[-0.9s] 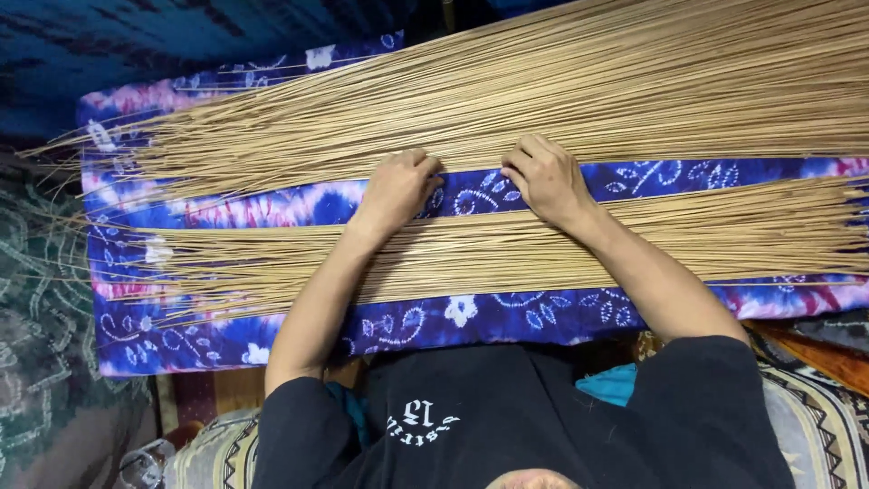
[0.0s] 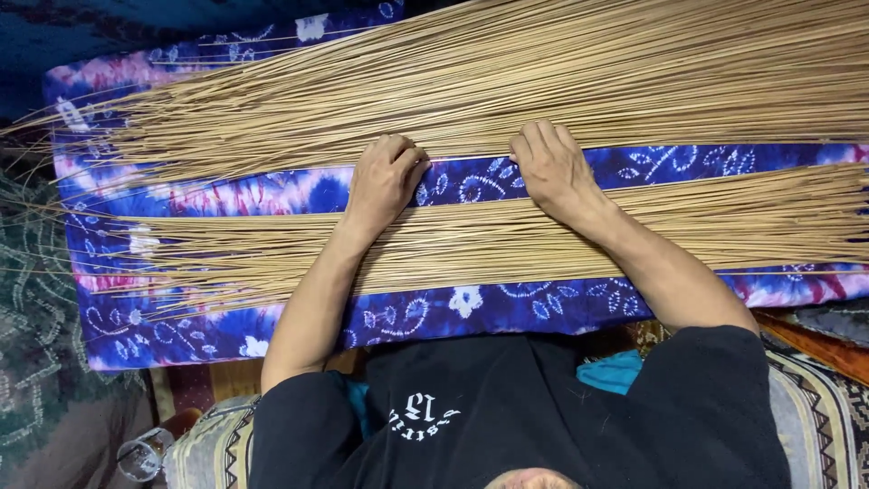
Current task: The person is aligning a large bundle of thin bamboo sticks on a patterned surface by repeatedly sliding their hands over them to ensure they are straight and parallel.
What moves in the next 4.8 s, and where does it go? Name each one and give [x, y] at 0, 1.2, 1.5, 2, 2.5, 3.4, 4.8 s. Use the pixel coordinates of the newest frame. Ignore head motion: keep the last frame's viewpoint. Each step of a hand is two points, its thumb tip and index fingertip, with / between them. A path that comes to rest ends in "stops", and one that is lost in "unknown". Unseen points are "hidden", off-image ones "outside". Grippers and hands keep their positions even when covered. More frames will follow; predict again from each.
narrow bundle of bamboo sticks: [489, 242] [485, 245] [490, 242] [490, 242] [490, 242] [506, 229] [576, 237]
single thin bamboo stick: [471, 156] [459, 209] hidden hidden hidden hidden hidden
single thin bamboo stick: hidden hidden [464, 167] [467, 173] [471, 184] [491, 160] [502, 171]
left hand: [426, 164]/[422, 161] [405, 238]/[401, 219] [413, 180]/[411, 172] [413, 181]/[409, 179] [413, 196]/[407, 189] [395, 222]/[390, 215] [571, 163]/[587, 154]
right hand: [511, 159]/[520, 155] [494, 224]/[502, 221] [505, 185]/[509, 179] [511, 172]/[524, 169] [527, 182]/[537, 174] [586, 206]/[590, 199] [683, 161]/[710, 150]

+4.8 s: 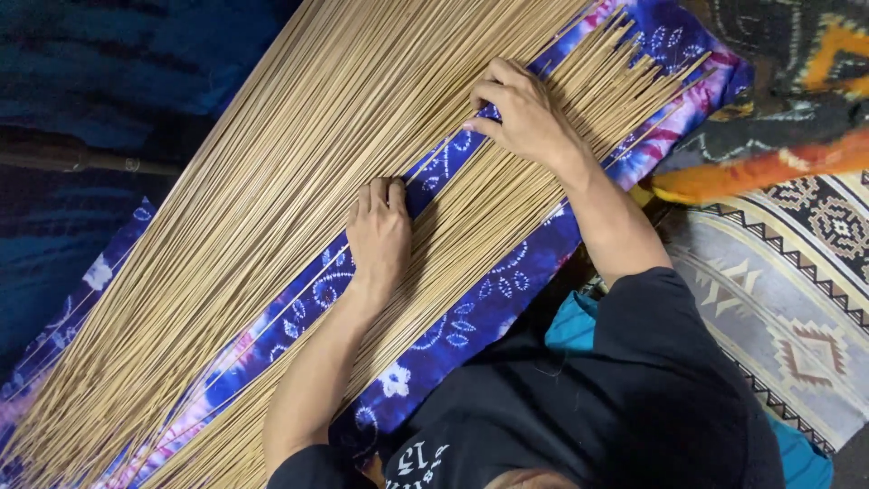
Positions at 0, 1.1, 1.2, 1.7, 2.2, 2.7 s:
narrow bundle of bamboo sticks: [441, 251] [408, 286] stops
single thin bamboo stick: [333, 261] [366, 228] stops
left hand: [386, 202]/[393, 184] [529, 244]/[490, 158] [540, 245]/[499, 151] [543, 226]/[510, 153] stops
right hand: [463, 131]/[475, 106] [613, 53]/[628, 50] [640, 55]/[663, 42] [636, 62]/[664, 46] [614, 76]/[641, 53] [613, 66]/[648, 39]

